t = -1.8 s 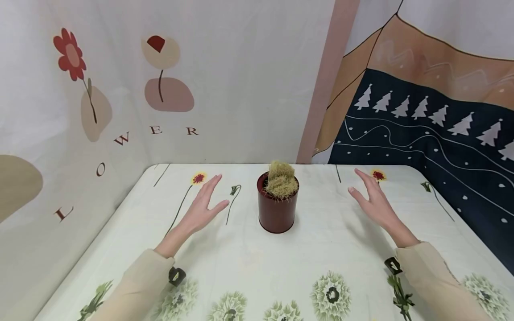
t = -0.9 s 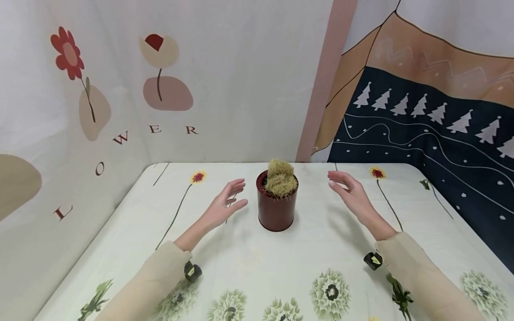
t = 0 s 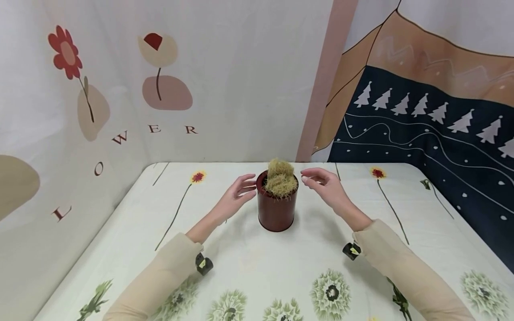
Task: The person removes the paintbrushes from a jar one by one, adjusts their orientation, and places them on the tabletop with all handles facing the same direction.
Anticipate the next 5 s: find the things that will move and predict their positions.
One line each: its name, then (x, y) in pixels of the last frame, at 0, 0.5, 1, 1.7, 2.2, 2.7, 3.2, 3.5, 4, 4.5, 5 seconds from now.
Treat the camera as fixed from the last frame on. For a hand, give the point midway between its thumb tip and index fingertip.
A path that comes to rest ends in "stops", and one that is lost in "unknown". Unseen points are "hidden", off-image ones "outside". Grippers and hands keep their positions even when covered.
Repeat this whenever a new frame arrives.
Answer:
wide orange-handled paintbrush: hidden (282, 167) (282, 167) (283, 167) (285, 166) (290, 163) (292, 162) (293, 159) (297, 152) (309, 142) (320, 154)
right hand: (296, 175) (287, 171) (285, 171) (286, 168) (290, 161) (295, 151) (300, 141) (302, 136) (310, 124) (326, 112) (334, 123)

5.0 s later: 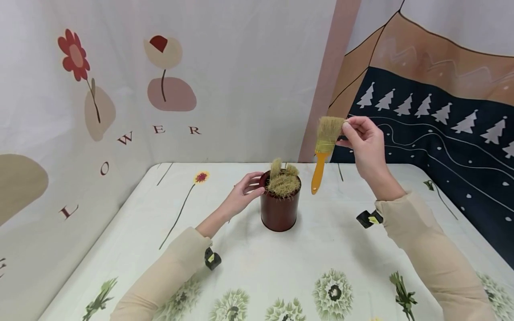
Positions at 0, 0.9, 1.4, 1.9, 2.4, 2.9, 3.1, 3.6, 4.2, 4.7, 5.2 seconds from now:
wide orange-handled paintbrush: (322, 154) (319, 193) (315, 208) (311, 211) (307, 213) (309, 214) stops
right hand: (336, 124) (322, 164) (314, 179) (307, 183) (306, 187) (308, 190) (309, 190) (304, 184) (297, 168) (292, 167) (286, 167)

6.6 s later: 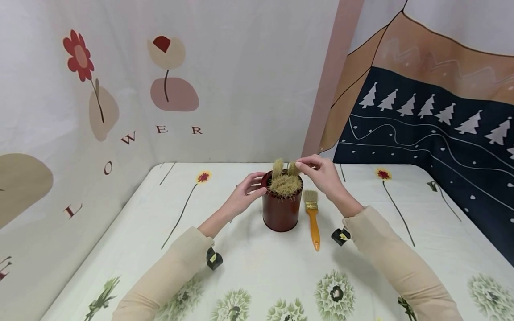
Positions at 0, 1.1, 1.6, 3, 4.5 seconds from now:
narrow orange-handled paintbrush: (293, 169) (299, 164) (309, 158) (338, 174) (332, 210)
right hand: (290, 164) (305, 145) (319, 134) (344, 144) (321, 180)

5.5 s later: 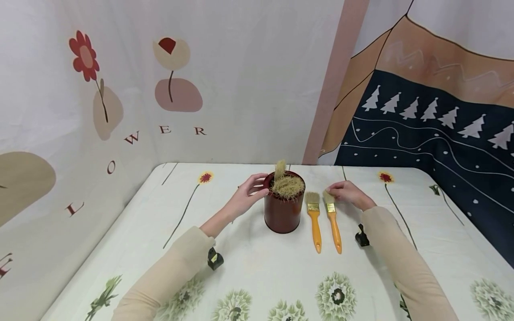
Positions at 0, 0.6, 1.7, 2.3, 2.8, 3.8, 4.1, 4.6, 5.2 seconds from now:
right hand: (321, 191) (322, 193) (309, 174) (299, 176) (294, 183) (294, 184) (294, 183) (294, 181) (296, 173)

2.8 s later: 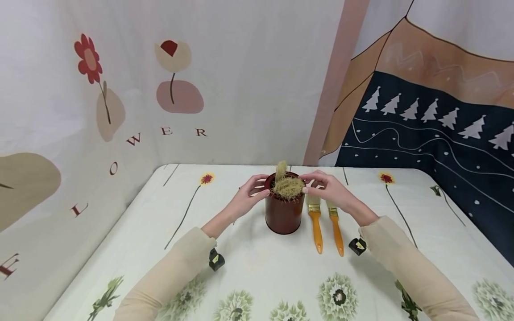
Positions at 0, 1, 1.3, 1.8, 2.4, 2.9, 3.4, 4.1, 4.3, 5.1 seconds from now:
medium orange-handled paintbrush: hidden (295, 184) (295, 183) (295, 182) (297, 178) (300, 170) (303, 168) (312, 158) (317, 155) (338, 165)
right hand: (295, 183) (295, 185) (295, 183) (295, 182) (297, 174) (303, 162) (312, 151) (330, 136) (337, 132) (353, 139)

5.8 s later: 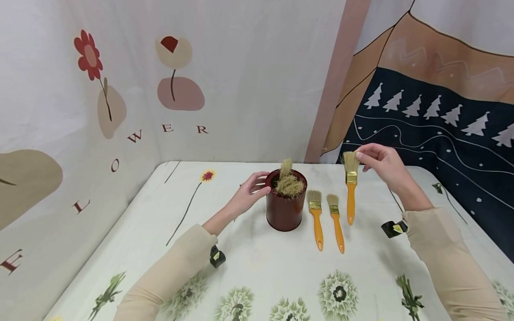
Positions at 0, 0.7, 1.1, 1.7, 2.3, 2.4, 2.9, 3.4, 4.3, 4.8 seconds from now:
medium orange-handled paintbrush: hidden (356, 198) (355, 206) (355, 215) (354, 219) (354, 219) (358, 229) stops
right hand: (350, 154) (353, 168) (348, 176) (344, 188) (345, 193) (345, 193) (341, 182) (322, 173) (294, 161) (283, 161)

